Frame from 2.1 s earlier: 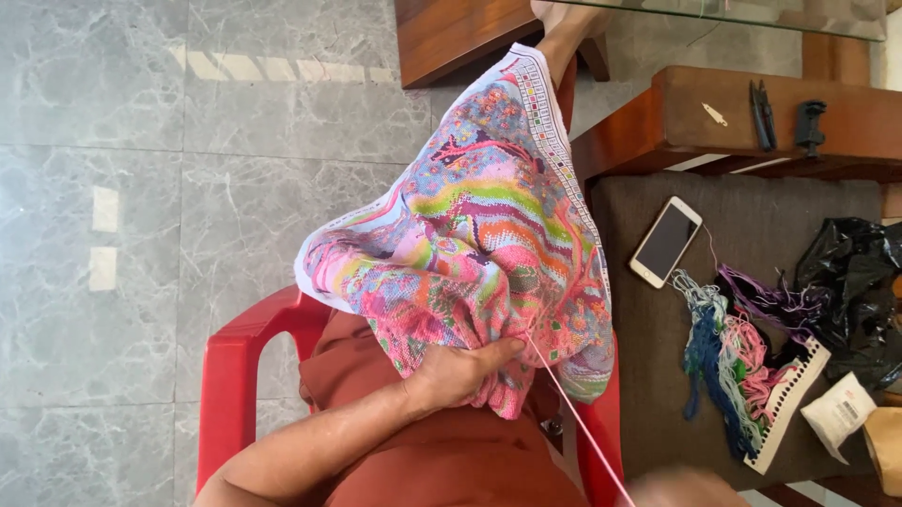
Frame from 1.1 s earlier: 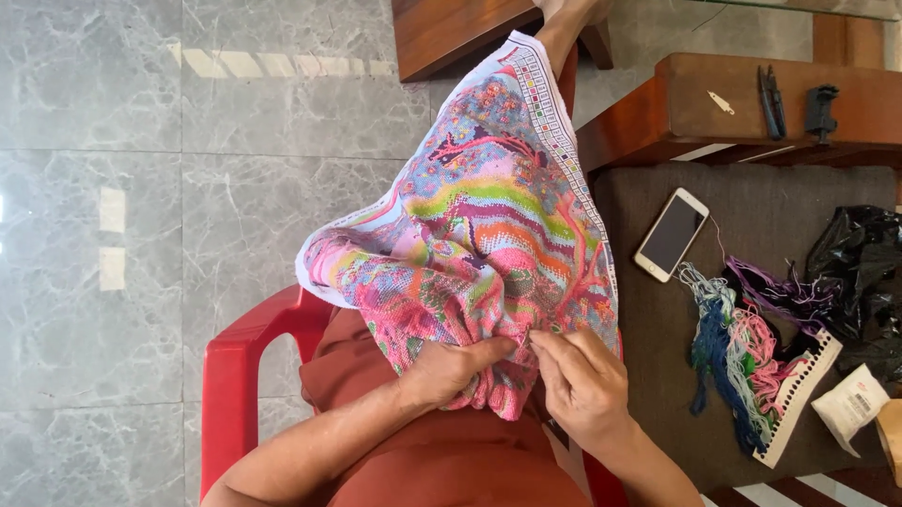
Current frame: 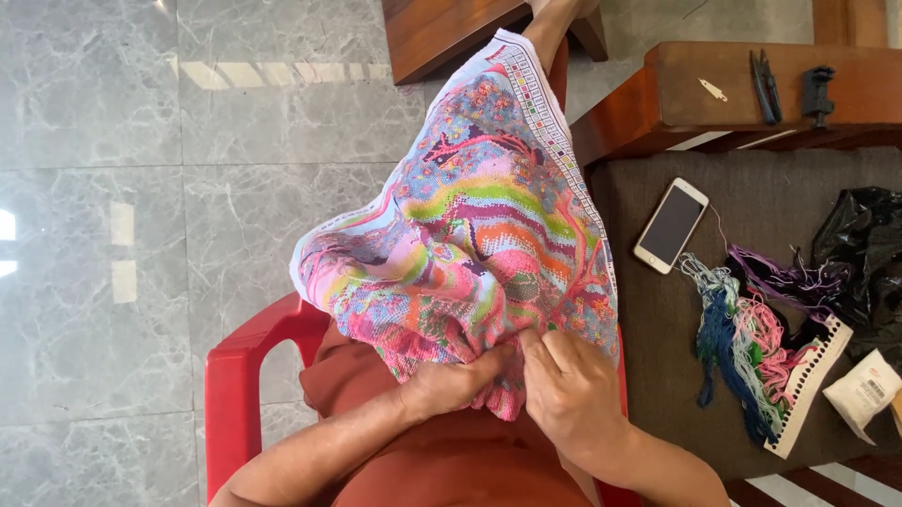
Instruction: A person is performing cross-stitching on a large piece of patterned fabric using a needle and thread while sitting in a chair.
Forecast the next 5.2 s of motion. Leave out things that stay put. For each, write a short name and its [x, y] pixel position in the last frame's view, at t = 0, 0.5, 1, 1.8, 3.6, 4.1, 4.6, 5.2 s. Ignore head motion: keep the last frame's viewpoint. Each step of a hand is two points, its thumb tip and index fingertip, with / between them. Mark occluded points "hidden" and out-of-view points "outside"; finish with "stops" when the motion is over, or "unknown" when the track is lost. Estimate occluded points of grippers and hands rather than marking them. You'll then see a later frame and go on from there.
needle with pink thread: [523, 331] [519, 331] [513, 329] [509, 330] [502, 330] [521, 325] [655, 181] [583, 310]
left hand: [490, 356]/[523, 347] [500, 337]/[510, 324] [501, 328]/[504, 329] [500, 333]/[502, 331] [483, 344]/[507, 335] [511, 353]/[508, 335] [512, 349]/[482, 360] [510, 342]/[508, 334]
right hand: [540, 340]/[527, 339] [529, 338]/[524, 332] [526, 337]/[518, 329] [519, 335]/[516, 329] [513, 330]/[510, 328] [539, 286]/[526, 290] [881, 38]/[825, 40] [621, 288]/[619, 284]

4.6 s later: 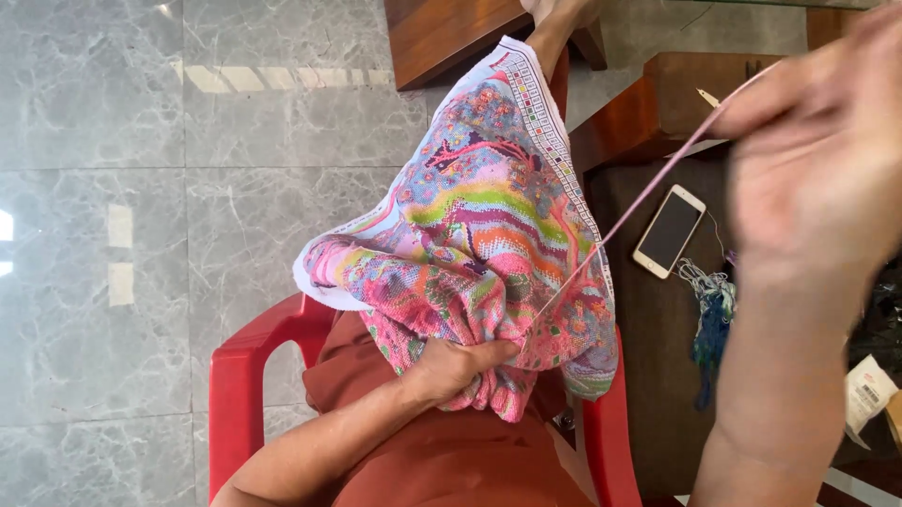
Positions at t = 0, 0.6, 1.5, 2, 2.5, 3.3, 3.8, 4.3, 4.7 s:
needle with pink thread: [655, 183] [585, 309] [538, 322] [535, 322] [519, 327] [523, 323] [520, 324] [520, 321] [531, 321]
left hand: [515, 349]/[485, 359] [512, 341]/[510, 335] [511, 340]/[510, 338] [510, 341]/[514, 336] [513, 343]/[514, 341] [512, 341]/[511, 337] [507, 332]/[506, 325] [505, 331]/[505, 324] [507, 334]/[502, 336]
right hand: [869, 49]/[817, 50] [623, 287]/[620, 283] [540, 345]/[529, 332] [547, 335]/[523, 331] [532, 337]/[521, 331] [535, 331]/[526, 327] [535, 331]/[523, 325] [527, 332]/[520, 324] [539, 335]/[529, 328]

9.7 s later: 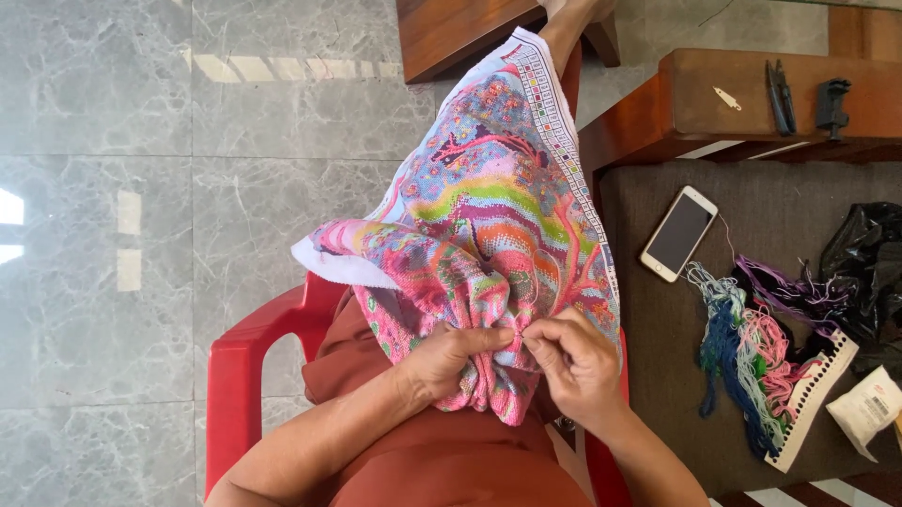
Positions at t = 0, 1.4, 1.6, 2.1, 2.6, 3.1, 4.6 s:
needle with pink thread: [520, 332] [697, 329] [598, 338] [535, 331] [534, 329] [532, 330] [526, 338]
right hand: [529, 339]/[527, 336] outside/[892, 343] [647, 366]/[618, 349] [547, 347]/[536, 332] [542, 343]/[537, 327] [545, 340]/[533, 335] [532, 344]/[530, 338]

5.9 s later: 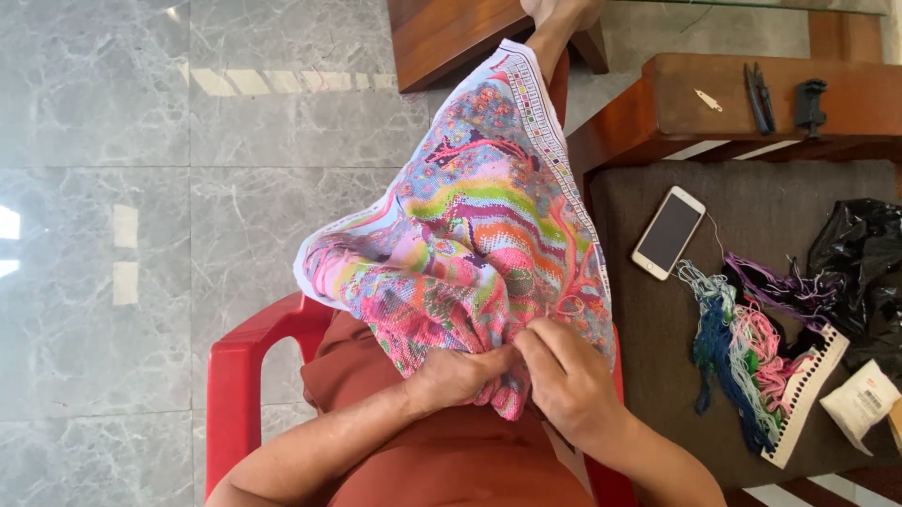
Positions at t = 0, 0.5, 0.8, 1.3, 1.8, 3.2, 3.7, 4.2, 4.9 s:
colorful cross-stitch fabric: [479, 242] [481, 241] [482, 242] [480, 241] [480, 240] [482, 239] [506, 243] [490, 239] [473, 246]
needle with pink thread: [519, 328] [639, 386] [689, 409] [532, 324] [530, 324] [540, 337] [542, 362] [523, 322] [507, 332]
left hand: [478, 342]/[516, 342] [505, 357]/[502, 354] [474, 342]/[503, 337] [465, 345]/[508, 339] [460, 342]/[511, 343] [475, 366]/[502, 350] [509, 345]/[479, 363] [486, 332]/[473, 299] [467, 340]/[472, 320]

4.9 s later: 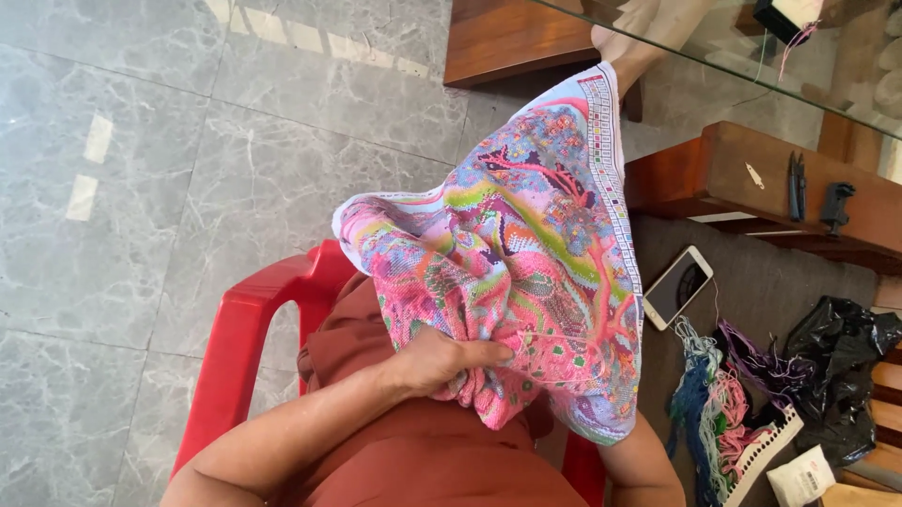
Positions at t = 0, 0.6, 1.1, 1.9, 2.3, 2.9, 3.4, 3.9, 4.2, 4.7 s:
left hand: [510, 356]/[512, 337] [498, 371]/[511, 339] [489, 378]/[500, 349] [471, 331]/[509, 345] [518, 376]/[512, 352] [516, 361]/[516, 347] [499, 364]/[500, 343] [505, 362]/[502, 351] [501, 361]/[502, 349] [486, 369]/[498, 344]
right hand: [597, 318]/[597, 306] [599, 323]/[602, 307] [601, 322]/[608, 302] [598, 330]/[611, 304] [590, 331]/[607, 303] [586, 327]/[608, 294] [581, 338]/[608, 301] [579, 347]/[611, 306] [579, 355]/[612, 311] [571, 322]/[609, 277]

